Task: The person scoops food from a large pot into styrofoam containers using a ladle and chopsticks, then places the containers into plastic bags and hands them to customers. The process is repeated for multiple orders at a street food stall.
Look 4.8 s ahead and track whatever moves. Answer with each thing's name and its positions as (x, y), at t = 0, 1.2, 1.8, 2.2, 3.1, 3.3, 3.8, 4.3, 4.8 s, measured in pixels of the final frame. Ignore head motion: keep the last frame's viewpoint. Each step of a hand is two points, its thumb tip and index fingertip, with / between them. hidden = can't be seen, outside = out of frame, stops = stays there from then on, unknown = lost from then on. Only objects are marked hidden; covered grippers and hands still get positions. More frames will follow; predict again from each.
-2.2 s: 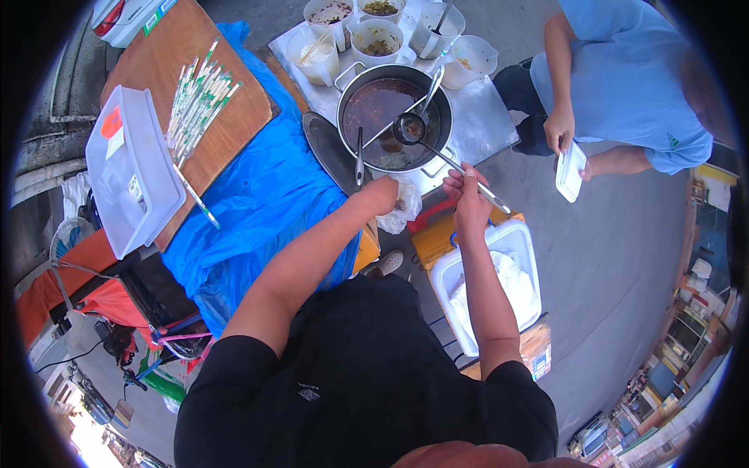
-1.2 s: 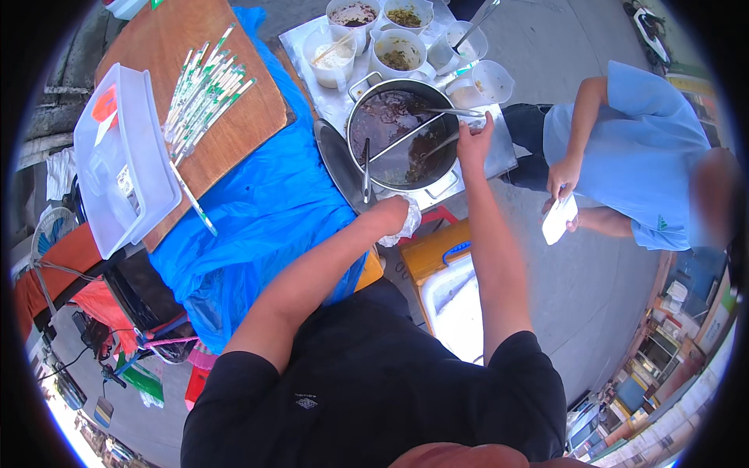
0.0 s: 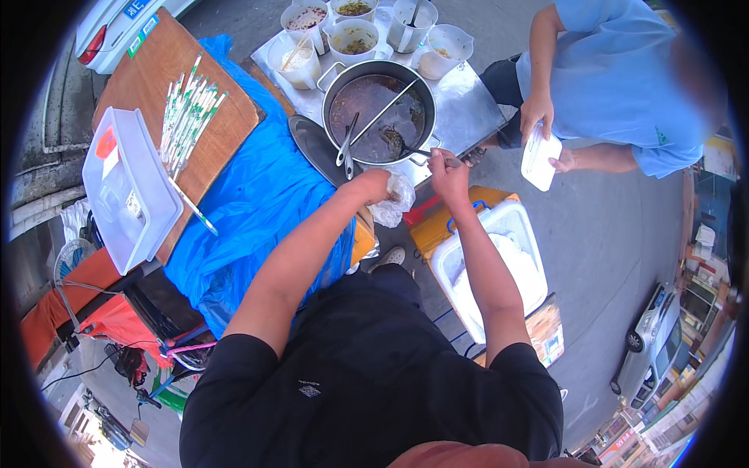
long metal ladle with dark bowl: (421, 152) (414, 217) (443, 185) (424, 146) stops
small clear sauce bag: (394, 195) (387, 201) (387, 192) (388, 193) (398, 204) (427, 235) (486, 326) (482, 342) (479, 359)
left hand: (378, 194)/(387, 179) (372, 195)/(381, 168) (366, 191)/(377, 166) (366, 189)/(379, 164) (368, 195)/(387, 176) (405, 221)/(425, 211) (486, 330)/(502, 321) (469, 350)/(500, 326) (474, 344)/(469, 334)
right hand: (435, 152)/(432, 153) (418, 236)/(422, 224) (475, 207)/(468, 200) (446, 149)/(441, 149) (424, 215)/(425, 219) (447, 244)/(443, 246) (489, 329)/(485, 321) (479, 354)/(490, 342) (513, 378)/(519, 371)

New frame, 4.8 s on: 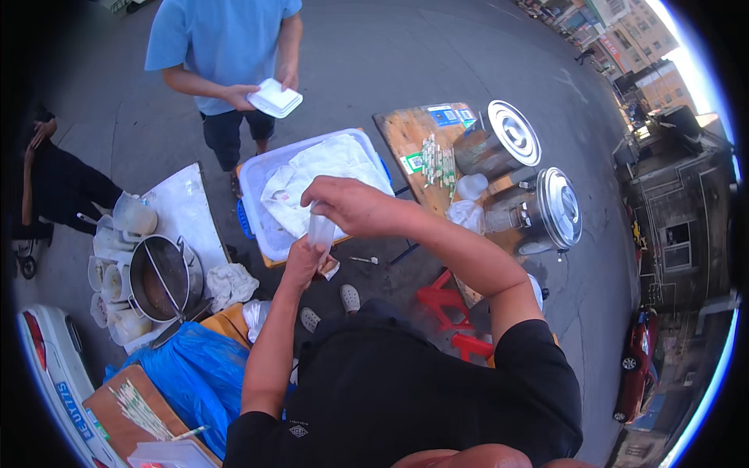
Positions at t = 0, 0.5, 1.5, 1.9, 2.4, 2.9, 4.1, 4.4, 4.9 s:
small clear sauce bag: (323, 243) (310, 240) (290, 234) (308, 235) (331, 217) (338, 198) (335, 175) stops
clear plastic carrier bag: hidden hidden hidden hidden hidden hidden (277, 317) (297, 307) (309, 303)
left hand: (324, 242)/(327, 242) (312, 248)/(296, 231) (279, 236)/(279, 243) (300, 236)/(307, 235) (337, 212)/(340, 210) (324, 181)/(321, 180) (297, 346)/(288, 343) (285, 313)/(268, 302) (285, 308)/(285, 302)
right hand: (319, 213)/(310, 205) (288, 185)/(286, 184) (289, 220)/(289, 220) (316, 249)/(317, 246) (341, 213)/(338, 204) (344, 198)/(345, 198) (290, 303)/(291, 298) (312, 298)/(314, 295) (323, 277)/(323, 277)

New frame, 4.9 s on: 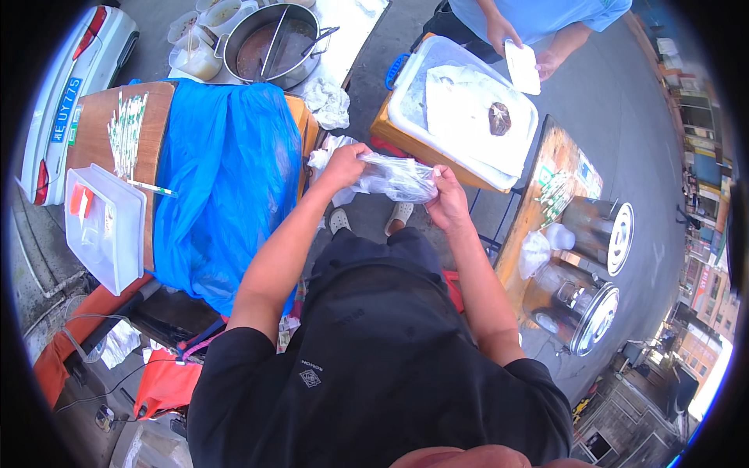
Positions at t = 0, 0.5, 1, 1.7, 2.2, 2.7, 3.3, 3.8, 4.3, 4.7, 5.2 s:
small clear sauce bag: (500, 118) (500, 118) (500, 118) (500, 118) (500, 118) (500, 118) (500, 118) (495, 114) (491, 133) (450, 100) (473, 101)
clear plastic carrier bag: (394, 178) (393, 169) (407, 169) (425, 168) (479, 143) (486, 97) (463, 115) (456, 114) (476, 112) (474, 113) (484, 116)
white styrofoam food container: (523, 67) (523, 67) (523, 67) (523, 67) (523, 67) (523, 67) (466, 113) (462, 111) (480, 108) (478, 113) (494, 119)
left hand: (366, 162)/(370, 158) (374, 156)/(372, 154) (383, 145)/(387, 143) (388, 139)/(393, 141) (454, 132)/(457, 134) (462, 49)/(471, 63) (455, 103)/(450, 89) (428, 101)/(427, 93) (462, 102)/(458, 98) (466, 88)/(467, 84) (459, 85)/(458, 81)
right hand: (434, 171)/(434, 171) (445, 161)/(448, 161) (449, 177)/(460, 168) (471, 167)/(466, 146) (518, 146)/(516, 129) (536, 105)/(520, 99) (484, 117)/(491, 113) (498, 122)/(496, 114) (503, 129)/(500, 126) (488, 137)/(497, 130) (549, 181)/(553, 182)

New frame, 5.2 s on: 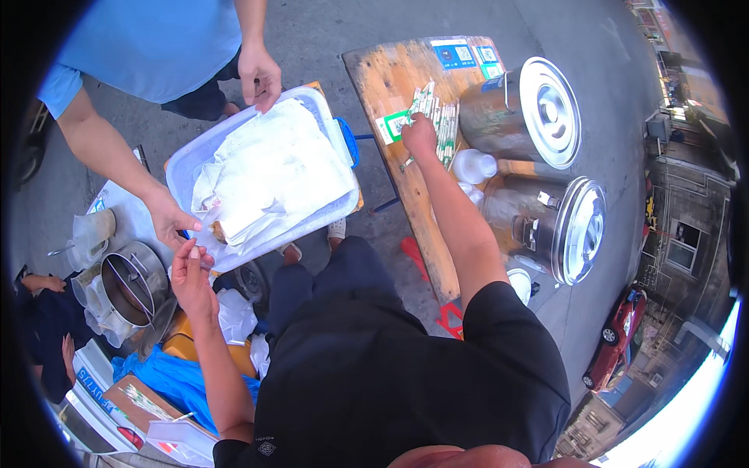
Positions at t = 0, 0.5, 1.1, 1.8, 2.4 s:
clear plastic carrier bag: (243, 218) (252, 211) (234, 242) (225, 238) (232, 234)
white styrofoam food container: (249, 215) (259, 208) (203, 274) (190, 288) (202, 271)
paper-wrapped chopsticks: hidden (445, 133) (241, 220) hidden hidden
left hand: (193, 251)/(192, 241) (203, 252)/(202, 242) (202, 255)/(202, 239) (222, 225)/(224, 221) (228, 201)/(233, 195)
right hand: (407, 125)/(414, 117) (436, 117)/(440, 119) (267, 211)/(263, 205) (228, 228)/(216, 202) (237, 213)/(235, 213)

